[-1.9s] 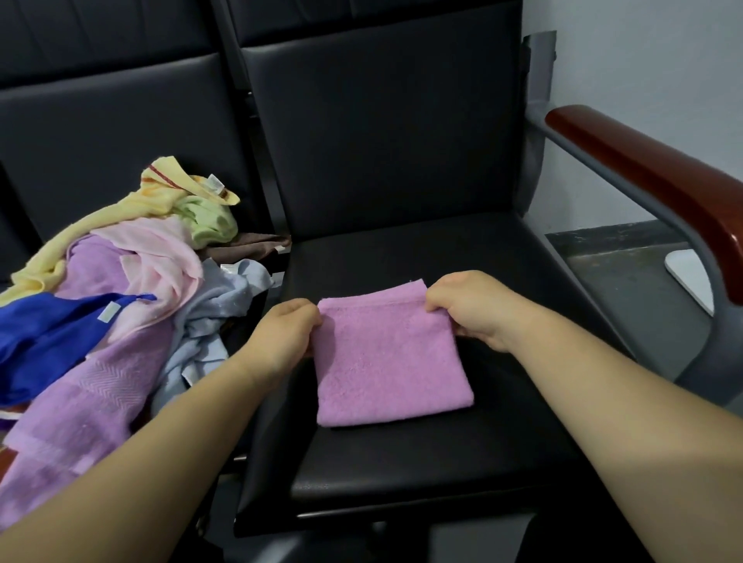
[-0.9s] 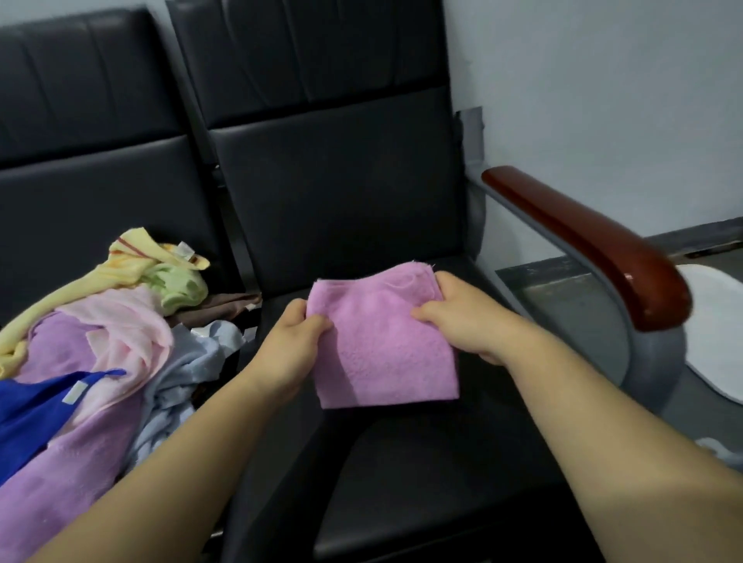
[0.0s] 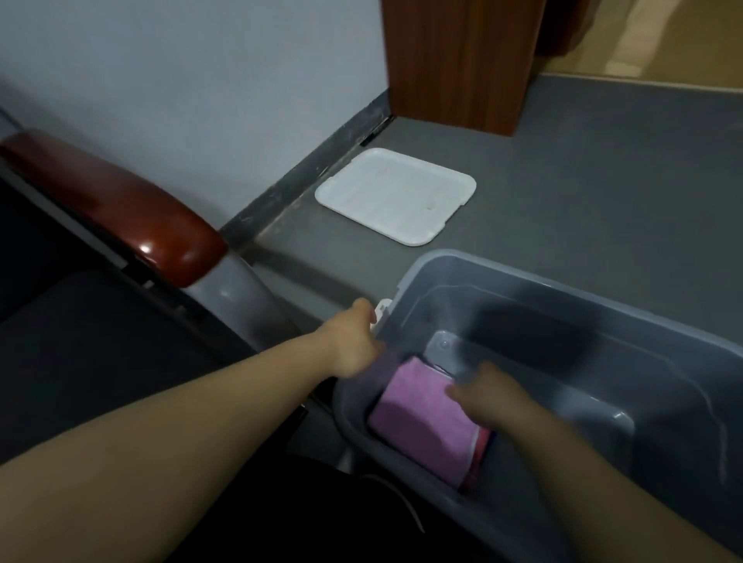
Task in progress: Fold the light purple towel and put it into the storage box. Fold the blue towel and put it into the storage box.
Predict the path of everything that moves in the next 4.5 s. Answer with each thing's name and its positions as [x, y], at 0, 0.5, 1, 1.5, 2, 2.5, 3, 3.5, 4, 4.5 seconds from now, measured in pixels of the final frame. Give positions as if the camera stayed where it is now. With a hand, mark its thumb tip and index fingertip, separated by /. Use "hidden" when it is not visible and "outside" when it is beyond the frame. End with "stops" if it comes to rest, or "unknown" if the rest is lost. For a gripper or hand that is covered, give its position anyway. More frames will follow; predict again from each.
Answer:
blue towel: outside outside outside outside outside outside outside [37, 521] [10, 520] outside
left hand: [384, 341]/[371, 324] [10, 404]/outside unknown
right hand: [440, 383]/[461, 375] [97, 390]/[101, 364] outside unknown

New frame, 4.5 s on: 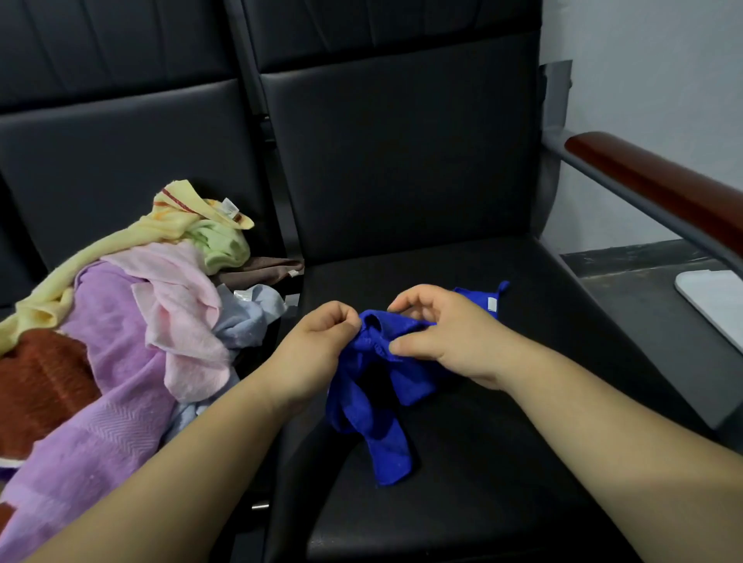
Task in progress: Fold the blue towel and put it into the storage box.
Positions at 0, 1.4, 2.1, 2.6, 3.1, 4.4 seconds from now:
blue towel: [383, 371] [398, 392] [387, 231] [389, 387] [375, 395] [391, 406]
left hand: [360, 320]/[361, 333] [353, 338]/[339, 325] [232, 215]/[232, 208] [284, 387]/[284, 379] [283, 370]/[284, 360] [347, 387]/[331, 371]
right hand: [390, 348]/[387, 317] [465, 262]/[458, 273] [495, 170]/[487, 174] [496, 335]/[504, 346] [445, 328]/[452, 339] [458, 384]/[457, 370]

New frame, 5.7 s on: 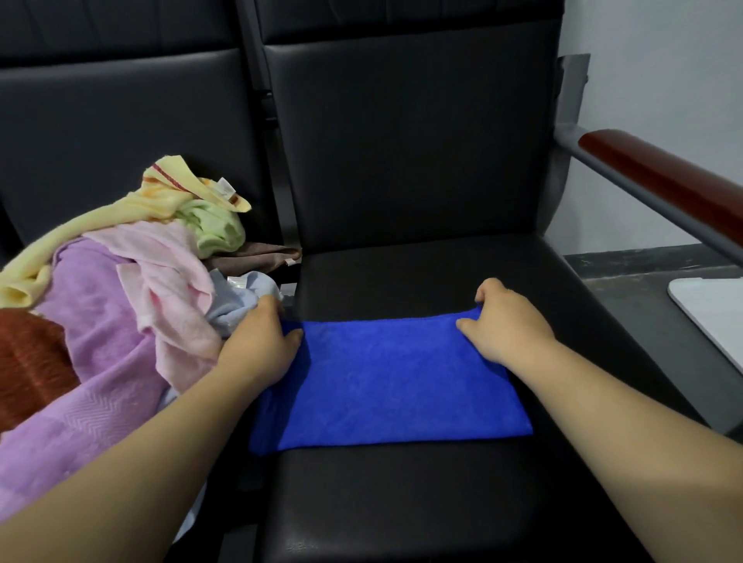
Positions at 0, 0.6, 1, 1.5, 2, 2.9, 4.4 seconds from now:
blue towel: [392, 381] [400, 364] [409, 355] [396, 332] [405, 399] [404, 391] [436, 287]
left hand: [300, 330]/[284, 314] [379, 359]/[372, 336] [391, 387]/[401, 372] [353, 409]/[374, 375] [326, 352]/[323, 355] [342, 338]/[335, 341] [358, 241]/[353, 255]
right hand: [463, 318]/[478, 297] [471, 370]/[467, 375] [444, 395]/[444, 382] [448, 396]/[450, 392] [455, 347]/[463, 346] [443, 325]/[448, 325] [500, 241]/[509, 255]

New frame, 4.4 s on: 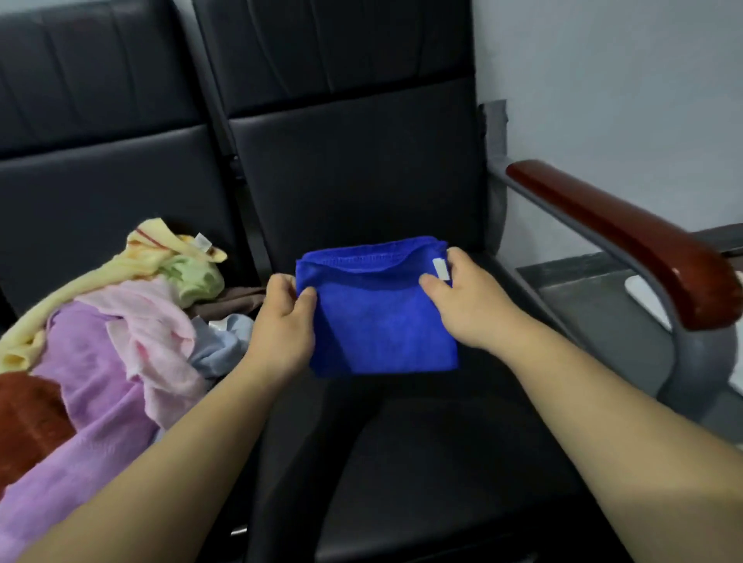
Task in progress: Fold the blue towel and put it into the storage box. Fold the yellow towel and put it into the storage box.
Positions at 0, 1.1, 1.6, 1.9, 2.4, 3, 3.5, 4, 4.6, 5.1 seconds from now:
blue towel: [377, 310] outside hidden hidden hidden hidden hidden hidden hidden hidden
yellow striped towel: [99, 276] [99, 276] [99, 276] [99, 276] [99, 276] [10, 323] [86, 303] [286, 274] [379, 371] [371, 366]
left hand: [312, 278]/[309, 291] outside [405, 318]/[397, 307] [161, 334]/[152, 318] [48, 347]/[12, 318] [41, 343]/[10, 330] [69, 330]/[70, 336] [226, 266]/[247, 266] [372, 426]/[366, 405] [292, 395]/[318, 377]
right hand: [427, 266]/[437, 277] outside [464, 338]/[466, 325] [243, 338]/[245, 332] [98, 310]/[108, 290] [56, 272]/[68, 275] [125, 215]/[120, 230] [292, 189]/[302, 203] [397, 442]/[402, 410] [395, 354]/[399, 360]

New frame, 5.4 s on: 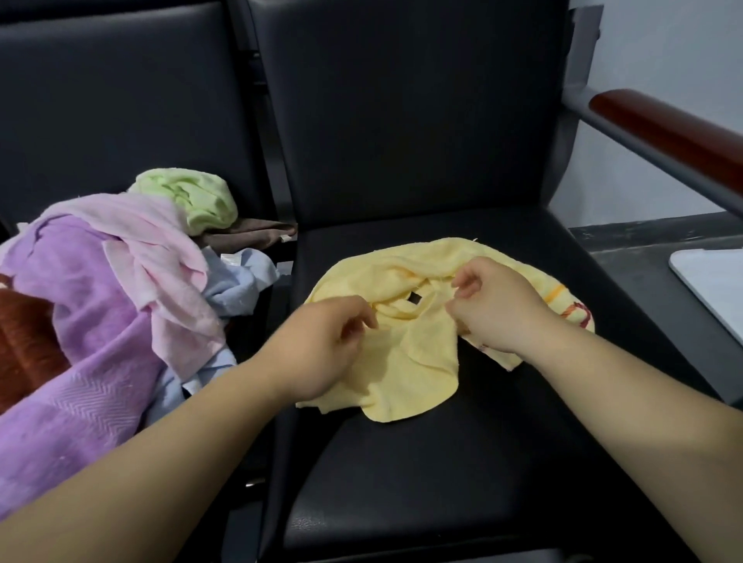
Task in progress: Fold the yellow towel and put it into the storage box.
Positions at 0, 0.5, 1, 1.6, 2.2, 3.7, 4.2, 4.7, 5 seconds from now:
yellow striped towel: [412, 319] [410, 296] [416, 294] [392, 309] [382, 301] [395, 307] [404, 293] [410, 288] [396, 304]
left hand: [358, 334]/[375, 330] [384, 390]/[373, 371] [352, 322]/[364, 329] [376, 290]/[360, 290] [335, 250]/[339, 277] [359, 329]/[334, 311] [344, 309]/[336, 306] [347, 310]/[347, 305] [370, 298]/[369, 255]
right hand: [449, 301]/[444, 286] [425, 347]/[419, 350] [394, 362]/[388, 330] [392, 308]/[394, 294] [446, 300]/[397, 282] [445, 293]/[439, 297] [443, 272]/[437, 264] [448, 281]/[434, 266] [447, 290]/[444, 296]

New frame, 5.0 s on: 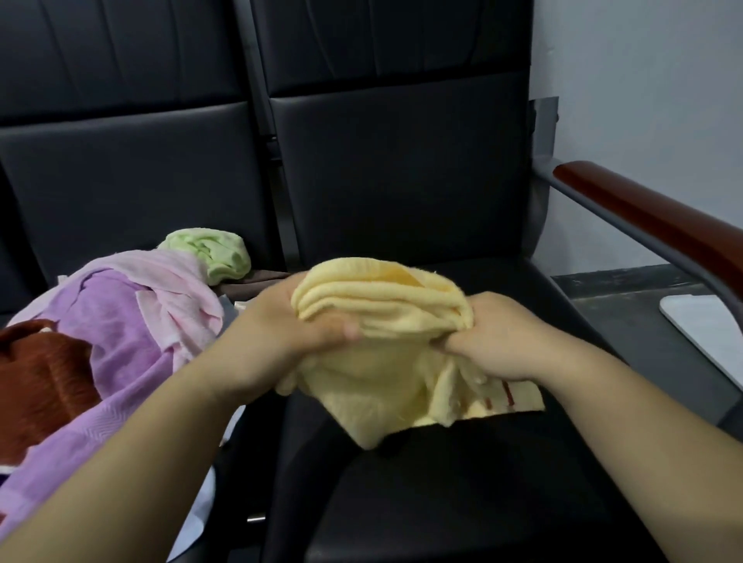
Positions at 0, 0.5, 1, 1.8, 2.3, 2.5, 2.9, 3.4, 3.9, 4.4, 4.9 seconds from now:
yellow striped towel: [389, 346] [402, 347] [405, 349] [390, 346] [384, 332] [381, 337] [370, 356] [381, 292] [405, 393] [414, 448] [410, 446]
left hand: [360, 337]/[360, 302] [348, 360]/[350, 336] [349, 361]/[349, 324] [347, 323]/[353, 291] [323, 320]/[325, 300] [337, 326]/[333, 294] [286, 345]/[294, 326] [301, 320]/[300, 304] [328, 399]/[320, 396] [322, 396]/[300, 403] [308, 388]/[297, 383]
right hand: [429, 332]/[426, 337] [435, 319]/[426, 315] [446, 301]/[436, 303] [458, 335]/[444, 333] [445, 317]/[428, 306] [427, 343]/[411, 314] [428, 352]/[415, 326] [453, 323]/[454, 312] [469, 408]/[477, 402] [467, 370]/[467, 367] [462, 369]/[453, 343]

